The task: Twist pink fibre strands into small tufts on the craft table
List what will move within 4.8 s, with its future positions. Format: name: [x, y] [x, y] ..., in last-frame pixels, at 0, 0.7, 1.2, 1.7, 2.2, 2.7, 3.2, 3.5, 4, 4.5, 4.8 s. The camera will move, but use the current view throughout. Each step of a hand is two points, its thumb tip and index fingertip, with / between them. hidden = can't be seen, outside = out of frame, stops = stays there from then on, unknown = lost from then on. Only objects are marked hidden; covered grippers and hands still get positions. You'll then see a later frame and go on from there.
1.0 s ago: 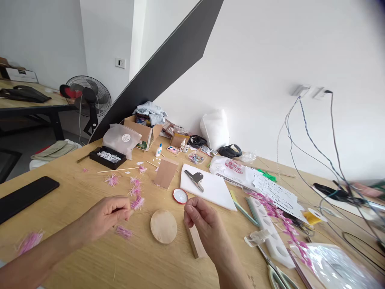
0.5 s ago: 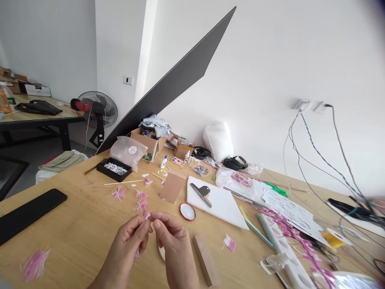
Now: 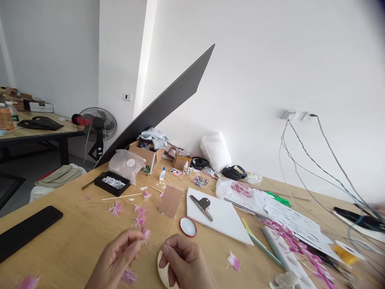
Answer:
thin fibre strand: [160, 247] [170, 243] [165, 246] [172, 237] [164, 249] [166, 248] [162, 250] [158, 252] [164, 253] [174, 242] [183, 238]
left hand: [141, 238]/[144, 242] [169, 224]/[163, 234] [148, 236]/[141, 244] [137, 236]/[131, 251] [165, 251]/[161, 271] [166, 252]/[163, 272] [161, 252]/[159, 270] [160, 253]/[157, 271] [160, 258]/[160, 275] [148, 248]/[149, 238] [183, 232]/[186, 236]
right hand: [158, 243]/[163, 255] [175, 259]/[170, 274] [193, 257]/[190, 276] [209, 232]/[207, 243] [168, 238]/[161, 247] [174, 237]/[164, 238] [165, 243]/[160, 255] [161, 248]/[159, 252] [174, 237]/[172, 249] stops

